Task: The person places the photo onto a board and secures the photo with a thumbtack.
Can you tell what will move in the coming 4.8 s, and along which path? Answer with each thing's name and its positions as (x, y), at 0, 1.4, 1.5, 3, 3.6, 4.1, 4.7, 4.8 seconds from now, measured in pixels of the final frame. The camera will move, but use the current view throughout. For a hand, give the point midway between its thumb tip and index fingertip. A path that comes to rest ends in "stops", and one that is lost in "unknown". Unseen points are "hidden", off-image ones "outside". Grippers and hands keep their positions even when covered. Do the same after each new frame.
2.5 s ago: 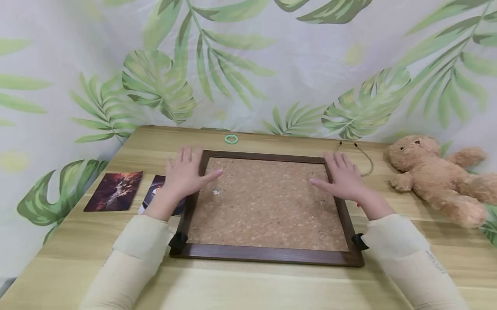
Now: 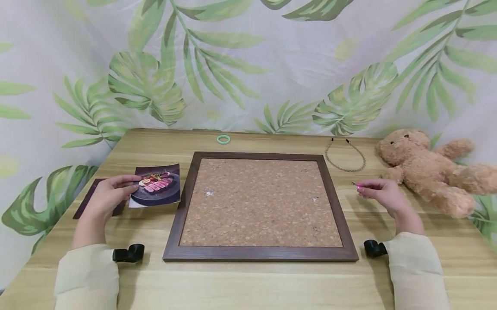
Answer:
steak dish photo: (156, 185) (279, 165) (283, 166) (303, 177) stops
pink thumbtack: (358, 186) (327, 151) (327, 150) (306, 160) stops
left hand: (134, 180) (255, 163) (260, 164) (282, 175) (283, 176) (287, 179) unknown
right hand: (347, 186) (316, 147) (316, 147) (295, 158) (295, 160) stops

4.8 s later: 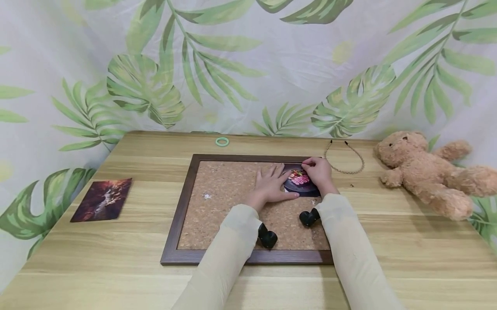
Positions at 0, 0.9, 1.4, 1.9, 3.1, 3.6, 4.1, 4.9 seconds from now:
right hand: (293, 164) (290, 163) (289, 163) (289, 164) (290, 165) (298, 152) (321, 147) (339, 172)

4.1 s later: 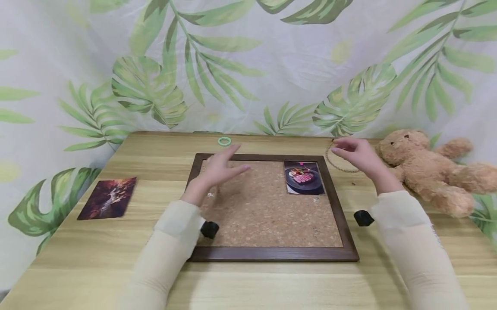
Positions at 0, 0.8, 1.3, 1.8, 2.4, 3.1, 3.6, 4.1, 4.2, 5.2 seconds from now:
dark red fantasy art photo: (108, 199) (108, 199) (110, 198) (116, 197) (124, 197) (138, 185) (175, 168) (211, 169) (215, 174) (217, 177)
pink thumbtack: (353, 183) (353, 183) (354, 183) (353, 184) (352, 184) (349, 181) (336, 160) (302, 153) (293, 155) (236, 178)
left hand: (236, 154) (130, 163) (99, 180) (107, 189) (111, 189) (120, 174) (159, 160) (194, 161) (198, 164) (201, 169)
right hand: (322, 146) (341, 170) (342, 179) (341, 182) (340, 182) (338, 177) (325, 159) (290, 151) (283, 153) (227, 179)

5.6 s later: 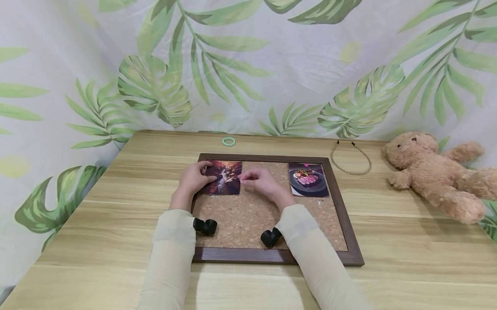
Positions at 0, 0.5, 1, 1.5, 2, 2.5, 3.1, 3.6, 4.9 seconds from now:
pink thumbtack: (241, 180) (241, 175) (241, 176) (240, 177) (232, 157) (226, 160) (223, 164) stops
left hand: (206, 170) (206, 170) (207, 170) (218, 171) (217, 171) unknown
right hand: (232, 181) (232, 177) (232, 181) (231, 179) (223, 156) (217, 157) (216, 160) stops

